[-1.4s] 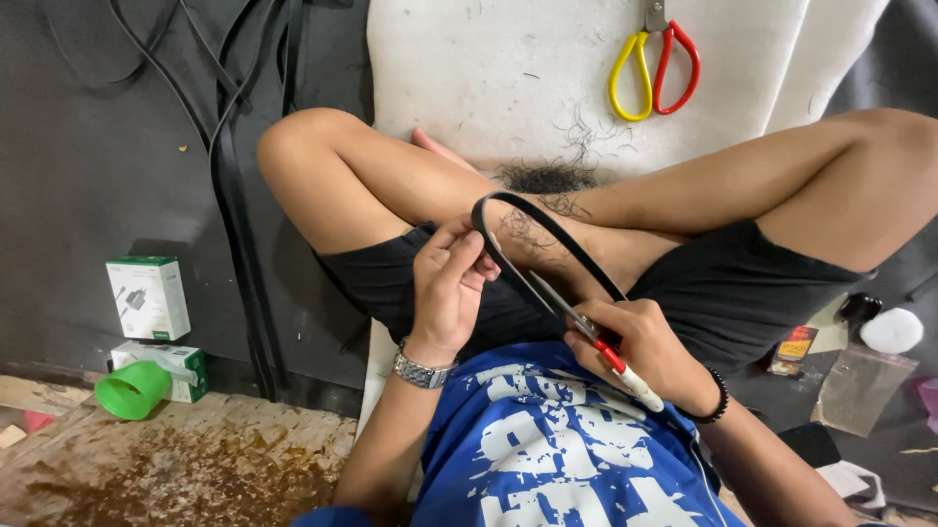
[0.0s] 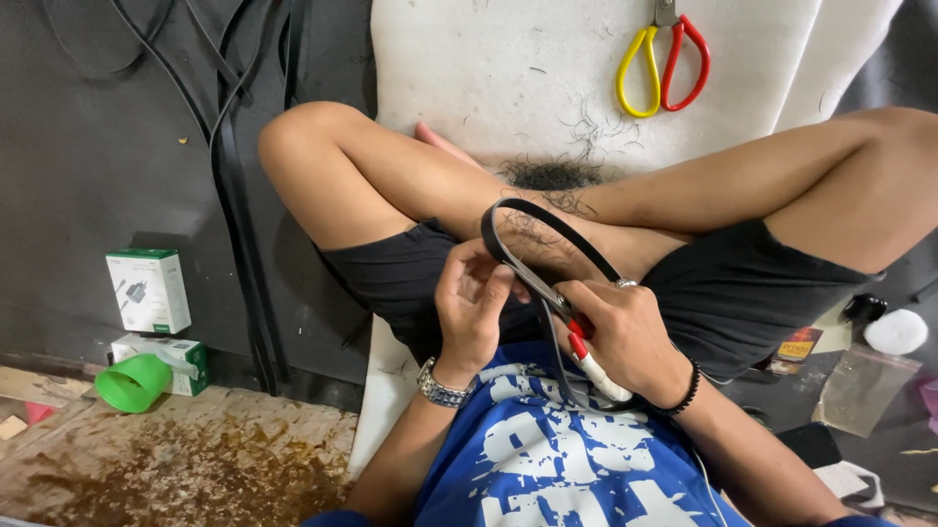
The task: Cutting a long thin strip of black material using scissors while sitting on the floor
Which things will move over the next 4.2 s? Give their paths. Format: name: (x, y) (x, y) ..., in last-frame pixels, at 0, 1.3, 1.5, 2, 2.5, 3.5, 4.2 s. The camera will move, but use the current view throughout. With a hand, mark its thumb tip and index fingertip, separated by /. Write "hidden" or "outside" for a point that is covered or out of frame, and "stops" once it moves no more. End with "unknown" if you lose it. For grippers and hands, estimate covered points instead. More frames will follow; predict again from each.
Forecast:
left hand: (508, 269)/(499, 244) (480, 224)/(488, 211) (463, 223)/(469, 204) (480, 250)/(476, 234) (487, 255)/(483, 242) (501, 268)/(500, 254) (473, 236)/(477, 227)
right hand: (547, 316)/(560, 306) (557, 336)/(565, 340) (556, 329)/(562, 328) (552, 323)/(561, 307) (554, 314)/(559, 302) (552, 309)/(560, 306) (542, 320)/(551, 322)

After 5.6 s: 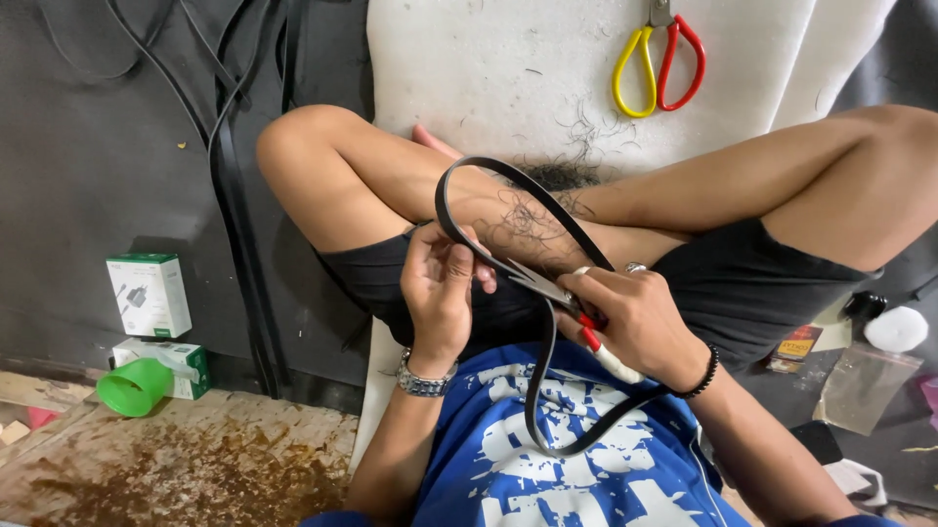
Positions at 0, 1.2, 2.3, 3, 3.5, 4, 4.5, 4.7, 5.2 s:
long thin black strip: (506, 272) (517, 275) (527, 279) (532, 276) (528, 280) (533, 283) (537, 287) stops
left hand: (460, 243)/(466, 233) (491, 256)/(490, 246) (512, 265)/(511, 253) (520, 268)/(521, 256) (486, 246)/(484, 235) (502, 253)/(497, 242) (510, 261)/(506, 246) (511, 265)/(505, 249) (519, 270)/(514, 257)

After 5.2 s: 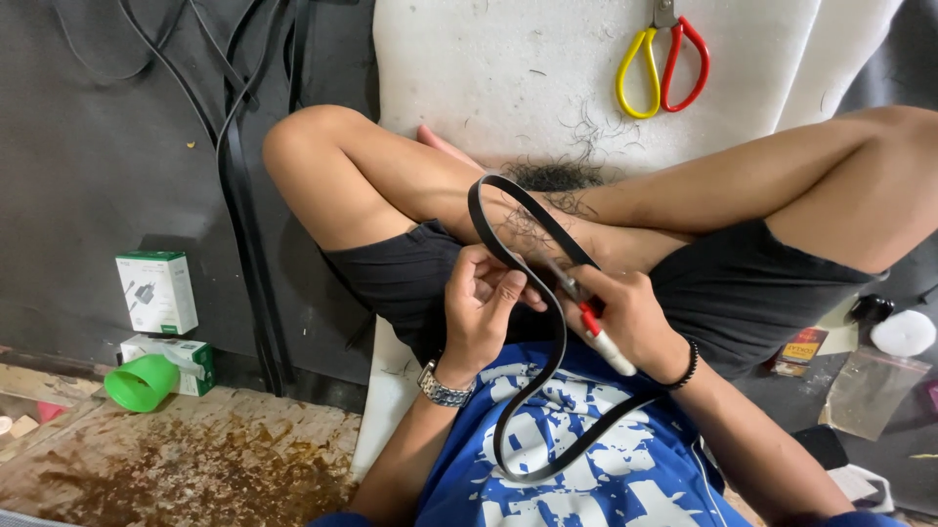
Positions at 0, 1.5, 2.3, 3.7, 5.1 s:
left hand: (520, 271)/(515, 258) (508, 262)/(507, 252) (520, 267)/(519, 255) (458, 234)/(451, 220) (494, 251)/(490, 240)

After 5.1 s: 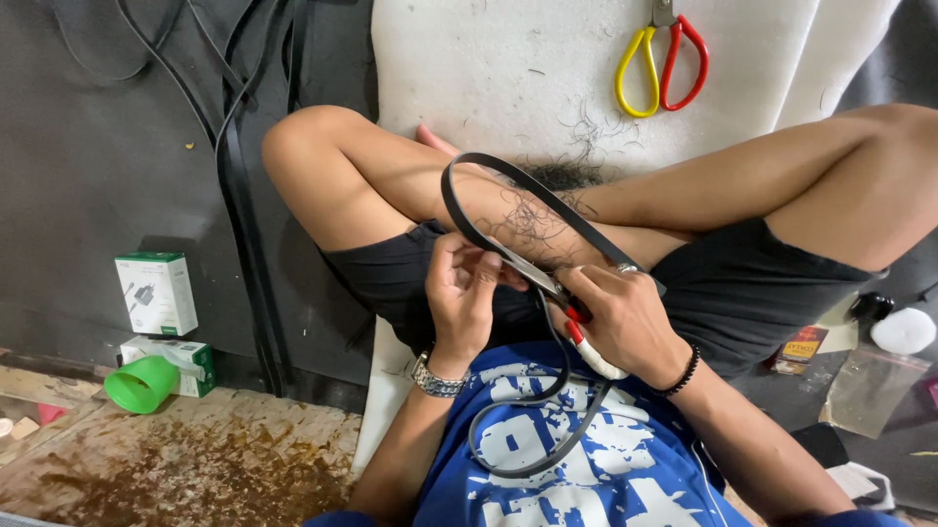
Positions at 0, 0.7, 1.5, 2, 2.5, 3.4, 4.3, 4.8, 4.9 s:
scissors with red and white handles: (567, 302) (567, 300) (581, 298) (577, 303) (571, 300) (587, 294) (572, 300) stops
left hand: (493, 251)/(489, 240) (503, 260)/(501, 248) (517, 261)/(519, 249) (483, 240)/(476, 230) (501, 255)/(494, 245) (518, 266)/(502, 235) (499, 249)/(489, 234) (512, 257)/(504, 248) (512, 259)/(503, 250)

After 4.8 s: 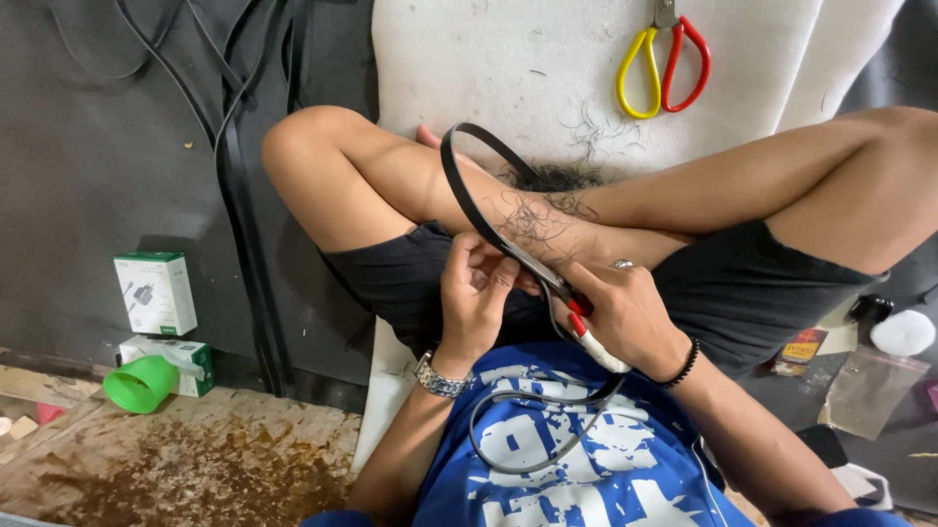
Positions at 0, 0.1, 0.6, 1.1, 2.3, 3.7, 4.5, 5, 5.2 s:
scissors with red and white handles: (570, 299) (570, 299) (588, 296) (596, 285) (573, 294) (578, 301) (567, 298) stops
left hand: (511, 257)/(503, 248) (511, 259)/(503, 250) (519, 256)/(511, 245) (482, 232)/(473, 209) (510, 254)/(495, 230) (498, 242)/(488, 218) (499, 248)/(483, 227) (512, 259)/(497, 238) (514, 260)/(499, 237)
right hand: (556, 296)/(567, 288) (552, 296)/(569, 293) (555, 292)/(579, 304) (570, 283)/(584, 265) (558, 290)/(576, 286) (548, 293)/(566, 300) (552, 294)/(564, 285) stops

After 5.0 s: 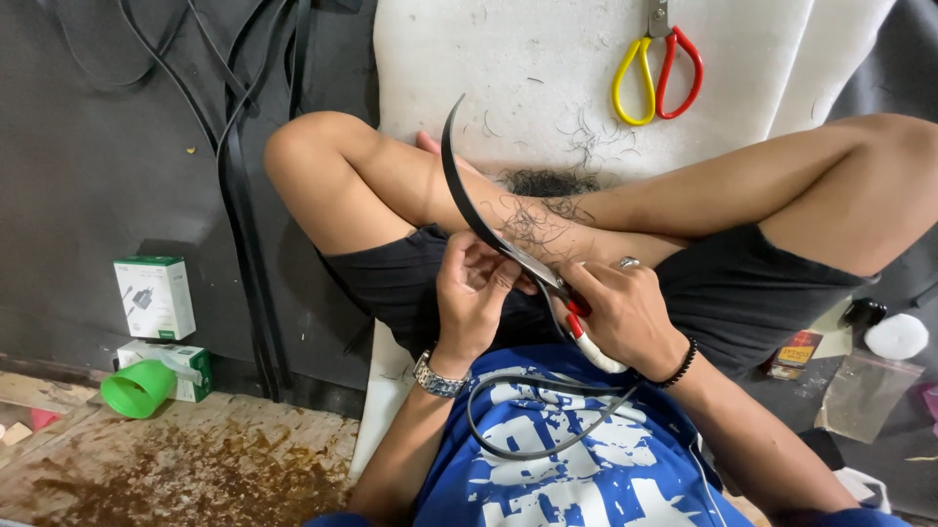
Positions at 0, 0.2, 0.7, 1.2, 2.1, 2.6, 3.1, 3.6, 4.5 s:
long thin black strip: (541, 287) (541, 288) (546, 291) (545, 300) (544, 283) (551, 294) (553, 278) (553, 310) (554, 315)
scissors with red and white handles: (569, 299) (570, 300) (580, 299) (589, 297) (594, 289) (607, 281) (610, 279) (609, 278) (616, 257)
left hand: (513, 261)/(499, 240) (515, 262)/(500, 239) (526, 270)/(510, 253) (505, 254)/(490, 224) (506, 252)/(491, 227) (446, 226)/(440, 213) (485, 245)/(485, 229) (516, 256)/(518, 242) (502, 250)/(508, 228)
right hand: (554, 295)/(569, 288) (556, 294)/(569, 288) (559, 293)/(570, 283) (546, 293)/(558, 301) (554, 285)/(564, 280) (572, 277)/(579, 297) (586, 268)/(594, 248) (578, 272)/(582, 300) (619, 267)/(620, 229)

